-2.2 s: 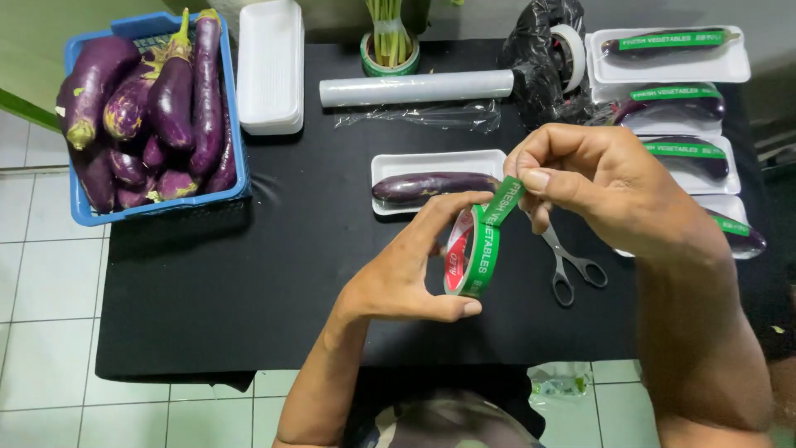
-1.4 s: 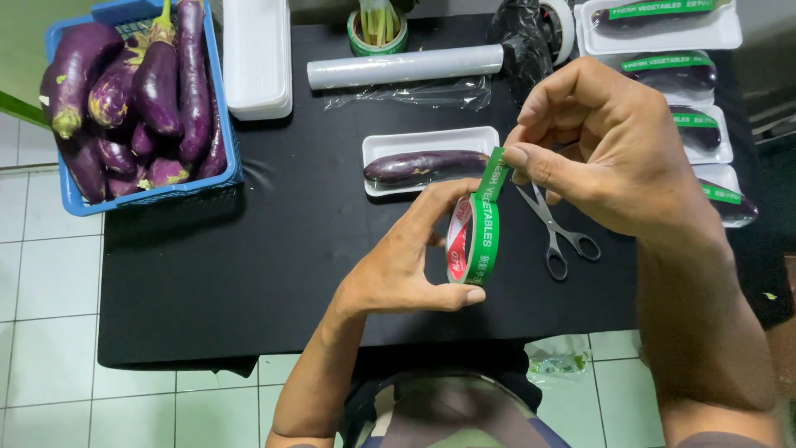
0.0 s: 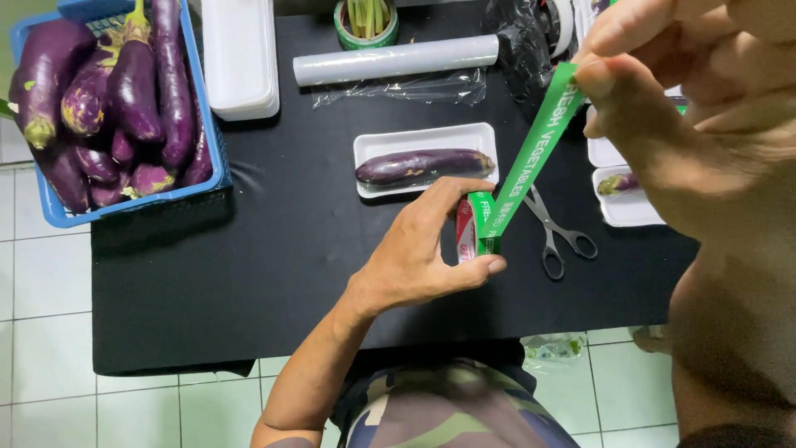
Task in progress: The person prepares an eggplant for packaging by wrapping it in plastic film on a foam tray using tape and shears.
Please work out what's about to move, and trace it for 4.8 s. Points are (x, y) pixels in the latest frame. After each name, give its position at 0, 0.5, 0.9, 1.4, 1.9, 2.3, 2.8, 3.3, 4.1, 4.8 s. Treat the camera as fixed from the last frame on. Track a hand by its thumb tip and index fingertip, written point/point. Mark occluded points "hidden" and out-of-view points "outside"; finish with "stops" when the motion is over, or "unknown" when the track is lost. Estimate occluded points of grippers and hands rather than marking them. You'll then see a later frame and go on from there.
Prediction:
green printed tape roll: (478, 229) (494, 269) (493, 310) (489, 254) (486, 260) (483, 266) (467, 268) (458, 276) (442, 290) (448, 300)
black-handled scissors: (552, 229) (552, 229) (552, 229) (552, 229) (552, 229) (552, 229) (552, 229) (548, 232) (582, 300) (577, 300)
left hand: (497, 263)/(490, 188) (515, 314)/(505, 233) (516, 341)/(554, 232) (495, 302)/(570, 267) (491, 280)/(565, 237) (510, 297)/(530, 173) (495, 313)/(518, 194) (486, 318)/(510, 200) (466, 344)/(515, 237) (470, 355)/(526, 250)
right hand: (582, 64)/(590, 62) (576, 100)/(588, 97) (566, 129)/(586, 104) (492, 200)/(482, 191) (507, 198)/(509, 198) (489, 307)/(475, 295) (480, 322)/(466, 312) (558, 269)/(575, 231) (629, 359)/(569, 303) (615, 350)/(566, 305)

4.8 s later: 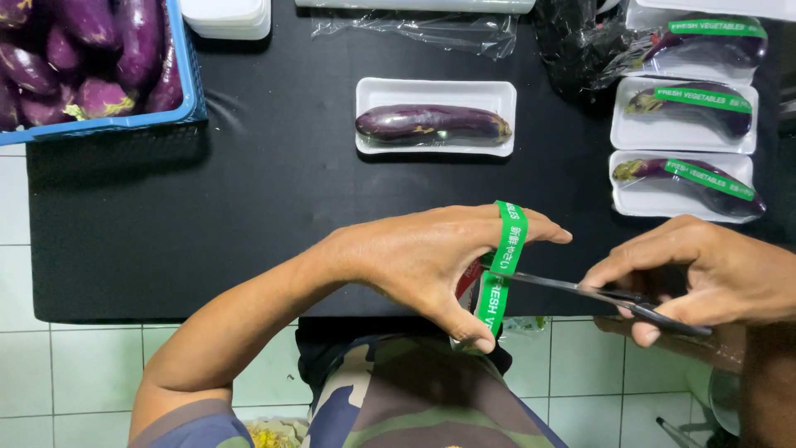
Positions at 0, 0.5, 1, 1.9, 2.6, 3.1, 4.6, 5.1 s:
green printed tape roll: (475, 286) (476, 285) (463, 268) (532, 187) (541, 184) stops
black-handled scissors: (603, 295) (600, 293) (594, 296) (580, 226) stops
green printed tape strip: hidden hidden (484, 207) (445, 173) (437, 177) (431, 162) (450, 131) (442, 121)
left hand: (490, 348)/(562, 236) (494, 345)/(561, 236) (482, 313)/(537, 197) (510, 249)/(477, 119) (484, 195)/(473, 128) (462, 207)/(467, 148) (393, 117)/(393, 133) (391, 122)/(390, 125)
right hand: (628, 347)/(579, 295) (624, 332)/(579, 291) (629, 345)/(600, 262) (527, 230)/(530, 214) (470, 202)/(458, 204) (478, 146)/(478, 170) (505, 135)/(524, 157) (493, 122)/(493, 130)

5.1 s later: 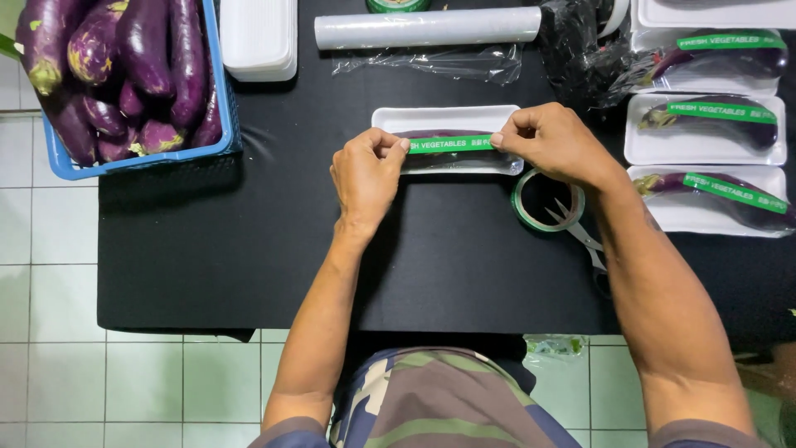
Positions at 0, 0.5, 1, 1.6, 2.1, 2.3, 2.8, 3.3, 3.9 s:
wrapped eggplant on foam tray: (446, 141) (446, 141) (446, 141) (446, 141) (446, 141) (446, 141) (451, 144) (538, 167) (772, 78)
green printed tape strip: (450, 143) (449, 141) (448, 145) (455, 143) (451, 147) (445, 147) (447, 149) (532, 182) (771, 80)
left hand: (403, 146)/(401, 149) (404, 139)/(400, 145) (404, 142)/(396, 147) (446, 186)/(441, 137) (454, 201)/(447, 142) (444, 198)/(435, 141) (386, 157)/(355, 126) (476, 199)/(446, 154) (438, 178)/(439, 158)
right hand: (501, 142)/(501, 150) (499, 141)/(502, 151) (498, 142)/(502, 154) (497, 142)/(501, 151) (487, 155)/(486, 123) (439, 183)/(451, 135) (517, 153)/(536, 144) (650, 173)/(631, 159) outside

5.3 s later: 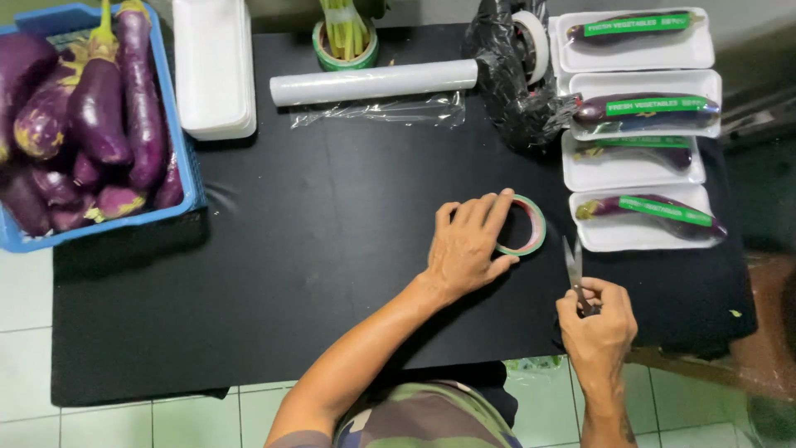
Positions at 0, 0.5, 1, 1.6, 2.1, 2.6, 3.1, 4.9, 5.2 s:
black-handled scissors: (577, 286) (543, 213) (547, 224) stops
plastic film roll: (373, 82) (373, 82) (373, 82) (373, 82) (379, 78) (392, 135) (380, 94) (374, 105) (367, 140)
left hand: (512, 259)/(510, 190) (445, 234)/(437, 186) (295, 143)/(280, 136) (298, 123)/(297, 130) (289, 118)/(285, 116) (264, 108)/(251, 101) (223, 45)/(204, 24) unknown
right hand: (575, 295)/(584, 284) (539, 222)/(547, 210) (468, 133)/(474, 125) (463, 115)/(468, 119) (465, 101)/(462, 104) (513, 75)/(518, 80) (548, 21)/(547, 31) (535, 60)/(534, 68) (522, 174)/(530, 188)

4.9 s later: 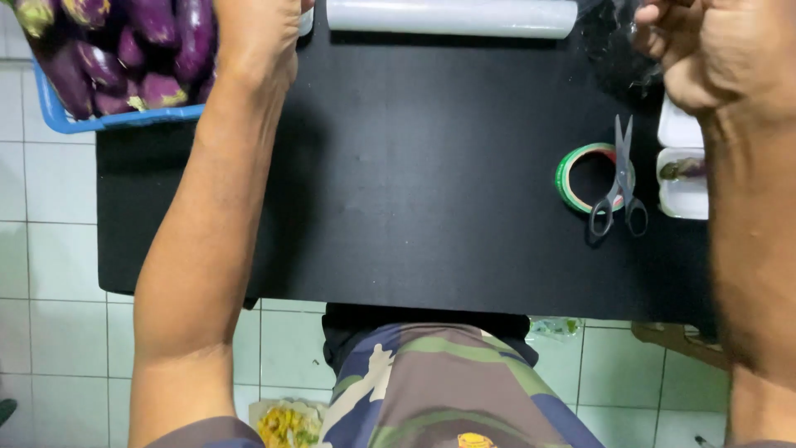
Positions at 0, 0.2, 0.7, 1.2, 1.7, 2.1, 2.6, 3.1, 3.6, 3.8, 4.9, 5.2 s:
plastic film roll: (451, 16) (446, 53) (447, 119) (450, 167) (450, 180) (452, 181) (447, 188) (445, 199) (448, 205) (449, 207) (450, 129) (450, 123)
right hand: outside (619, 120)/(627, 137) (544, 257)/(542, 265) (542, 286)/(541, 300) (542, 289)/(542, 301) (542, 291)/(542, 305) (537, 299)/(538, 317) (534, 310)/(540, 331) (534, 315)/(544, 338) (536, 319)/(551, 350) (431, 82)/(474, 36) unknown

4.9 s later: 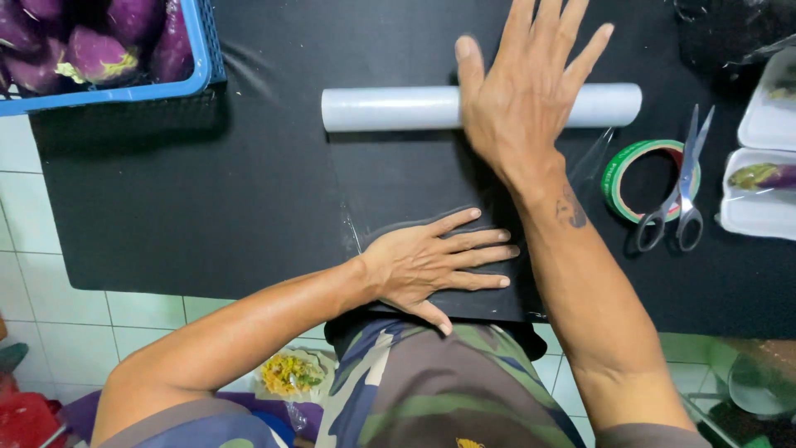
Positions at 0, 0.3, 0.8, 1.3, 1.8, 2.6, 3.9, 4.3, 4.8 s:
plastic film roll: (481, 107) (481, 96) (481, 81) (485, 72) outside outside outside stops
left hand: (450, 340)/(511, 281) (452, 339)/(511, 280) (472, 285)/(517, 220) (464, 247)/(506, 171) (463, 247)/(511, 170) (473, 168)/(511, 74) (449, 67)/outside (449, 59)/outside (449, 58)/outside

